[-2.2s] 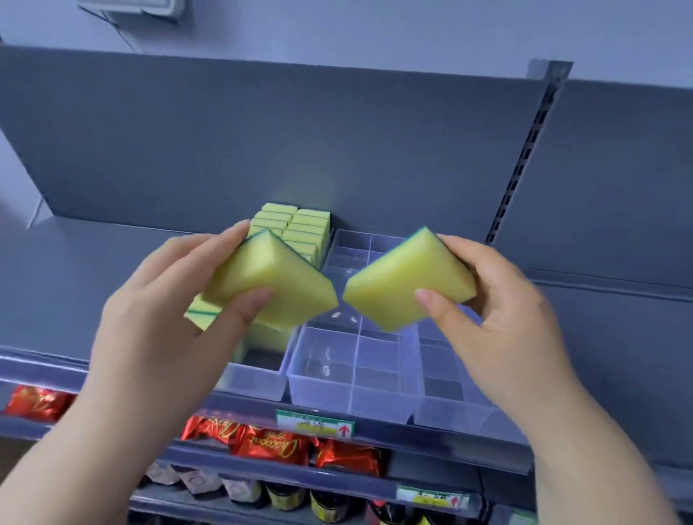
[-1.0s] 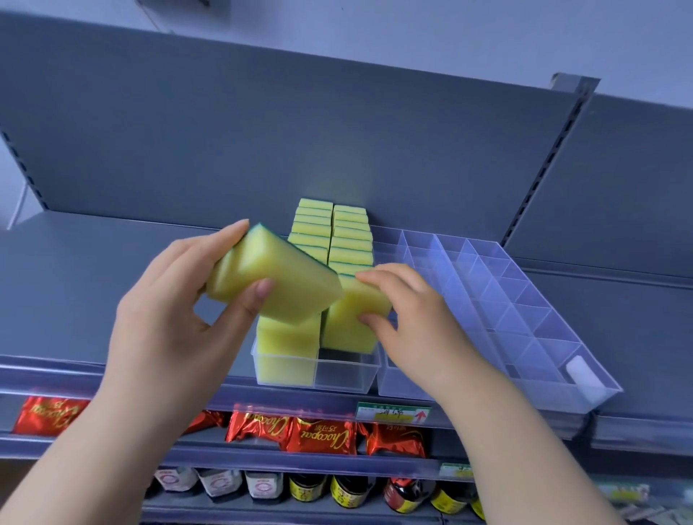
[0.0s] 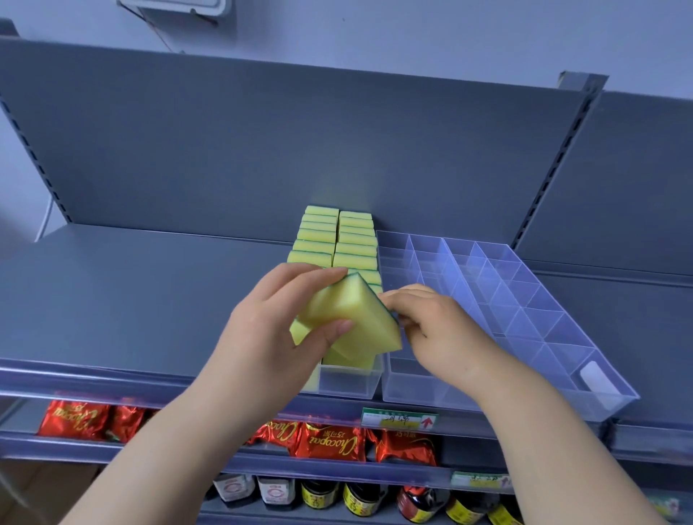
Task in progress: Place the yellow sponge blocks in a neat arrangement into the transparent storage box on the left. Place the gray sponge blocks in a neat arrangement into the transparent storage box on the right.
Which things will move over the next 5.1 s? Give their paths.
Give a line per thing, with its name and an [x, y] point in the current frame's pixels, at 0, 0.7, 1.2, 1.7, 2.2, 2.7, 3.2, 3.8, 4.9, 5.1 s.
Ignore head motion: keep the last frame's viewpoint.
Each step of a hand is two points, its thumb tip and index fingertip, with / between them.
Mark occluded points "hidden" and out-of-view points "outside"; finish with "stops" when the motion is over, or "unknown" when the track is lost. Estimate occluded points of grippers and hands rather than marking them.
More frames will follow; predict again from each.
yellow sponge with green backing: [352, 317] [359, 333] [357, 352] stops
left hand: [353, 321]/[349, 269] [351, 332]/[365, 293] [335, 353]/[357, 327] [368, 334]/[370, 320] [671, 460]/[644, 419] outside outside outside outside outside
right hand: [421, 322]/[361, 305] [420, 317]/[368, 302] [409, 317]/[360, 301] [409, 324]/[371, 295] outside/[683, 420] outside outside outside outside outside

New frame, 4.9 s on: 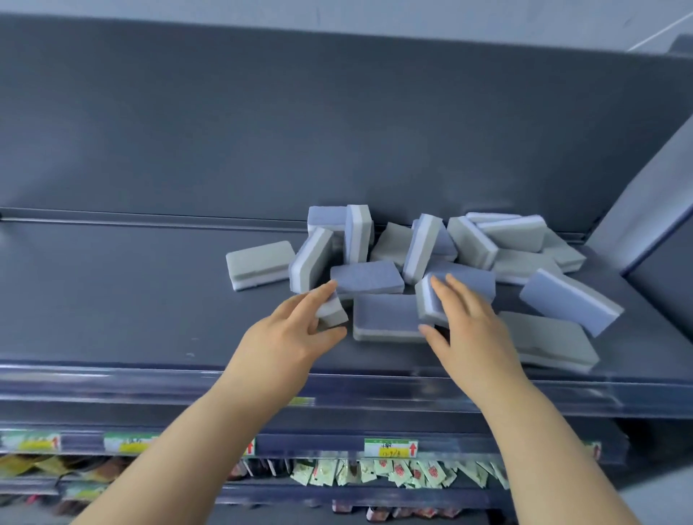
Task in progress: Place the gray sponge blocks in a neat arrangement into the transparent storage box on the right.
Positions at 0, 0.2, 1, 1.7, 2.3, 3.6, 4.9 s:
gray sponge block: [327, 310] [312, 299] [285, 282] outside outside outside outside
gray sponge block: [446, 297] [445, 291] [389, 283] [9, 307] outside outside outside
left hand: [281, 353]/[335, 331] [304, 333]/[325, 321] [267, 300]/[270, 253] outside outside outside outside
right hand: [425, 322]/[436, 274] [441, 319]/[428, 274] [419, 284]/[397, 268] outside outside outside outside

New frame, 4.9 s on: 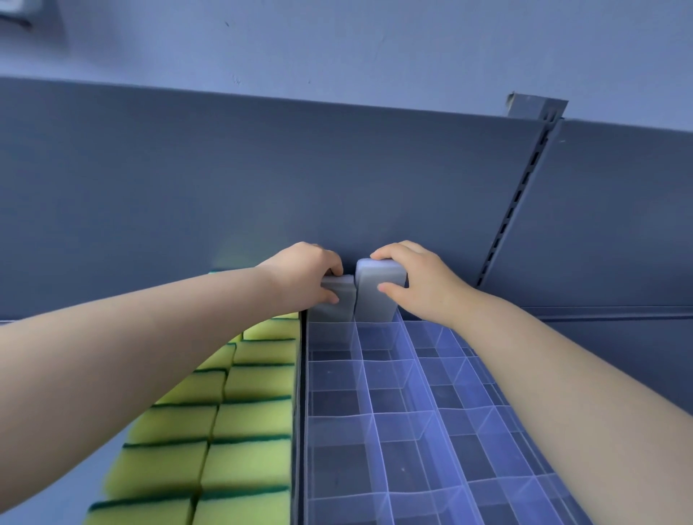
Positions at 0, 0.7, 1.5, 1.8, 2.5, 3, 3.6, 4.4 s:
gray sponge block: [335, 299] [339, 299] [336, 299] [336, 297] [424, 348] [544, 419] hidden hidden
left hand: [337, 295]/[338, 272] [342, 293]/[343, 270] [339, 292]/[343, 266] [339, 288]/[343, 263] [404, 289]/[407, 267] outside outside outside
right hand: [381, 282]/[371, 257] [381, 291]/[371, 269] [378, 294]/[368, 263] [376, 291]/[368, 257] [427, 315]/[419, 277] outside outside outside

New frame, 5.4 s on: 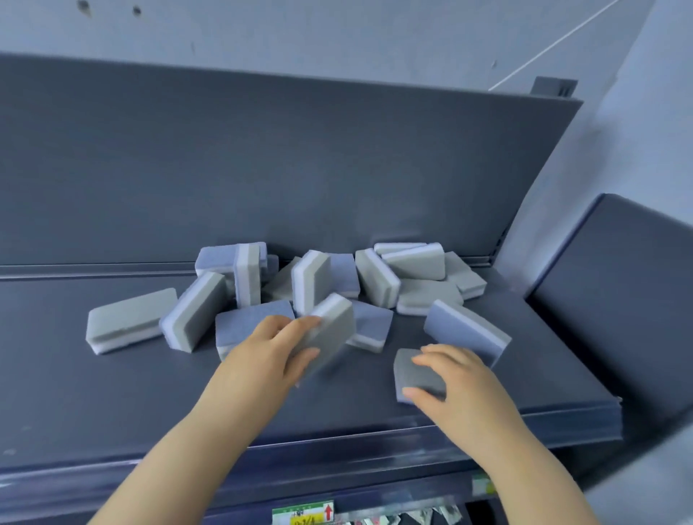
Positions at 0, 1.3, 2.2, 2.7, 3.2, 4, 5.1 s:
gray sponge block: [325, 333] [293, 371] [285, 369] [76, 402] hidden outside outside
gray sponge block: [422, 376] [380, 360] [354, 362] [192, 379] outside outside outside
left hand: [312, 348]/[319, 316] [302, 361]/[296, 335] [294, 368]/[292, 329] [105, 403]/[96, 339] unknown
right hand: [401, 382]/[405, 344] [368, 354]/[391, 341] [343, 359]/[348, 316] [180, 384]/[179, 329] outside outside outside

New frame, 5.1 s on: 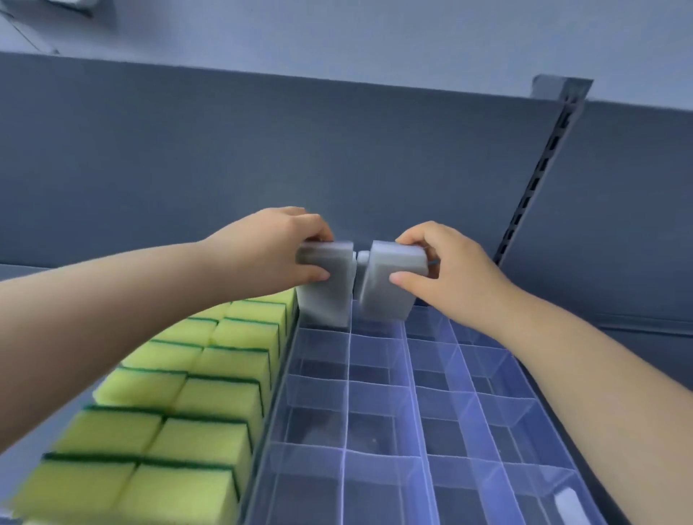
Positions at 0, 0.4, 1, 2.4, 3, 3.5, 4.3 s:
gray sponge block: [326, 284] [331, 296] [327, 300] [330, 306] [330, 306] hidden hidden
gray sponge block: [392, 280] [389, 285] [381, 284] [376, 308] [376, 308] hidden hidden
left hand: [327, 271]/[332, 244] [338, 291]/[341, 259] [334, 300]/[338, 263] [339, 294]/[360, 269] outside unknown
right hand: [392, 274]/[396, 245] [391, 279]/[396, 249] [381, 273]/[383, 246] [368, 311]/[375, 264] outside unknown

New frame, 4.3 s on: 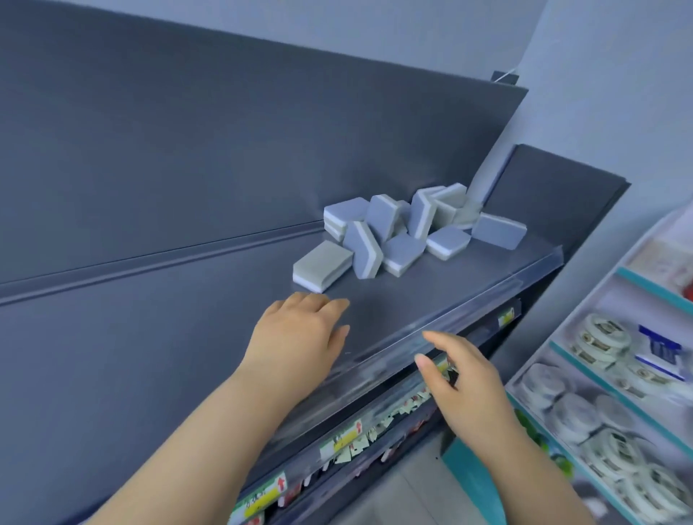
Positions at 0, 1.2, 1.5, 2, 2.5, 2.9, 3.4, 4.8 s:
gray sponge block: [402, 253] [411, 253] [423, 236] [441, 254] [442, 249] [448, 254] [441, 251] hidden
gray sponge block: [448, 241] [447, 240] [443, 246] [451, 252] [457, 246] [448, 261] [446, 270] outside
left hand: [345, 322]/[346, 292] [416, 282]/[417, 267] [424, 242]/[424, 246] [439, 238]/[439, 224] [448, 244]/[437, 217] [453, 249]/[444, 221] [447, 253]/[441, 221] unknown
right hand: [416, 355]/[415, 327] [444, 255]/[438, 231] [446, 249]/[438, 233] [456, 245]/[445, 234] [461, 246]/[468, 237] [459, 249]/[440, 232] [449, 253]/[448, 251] unknown

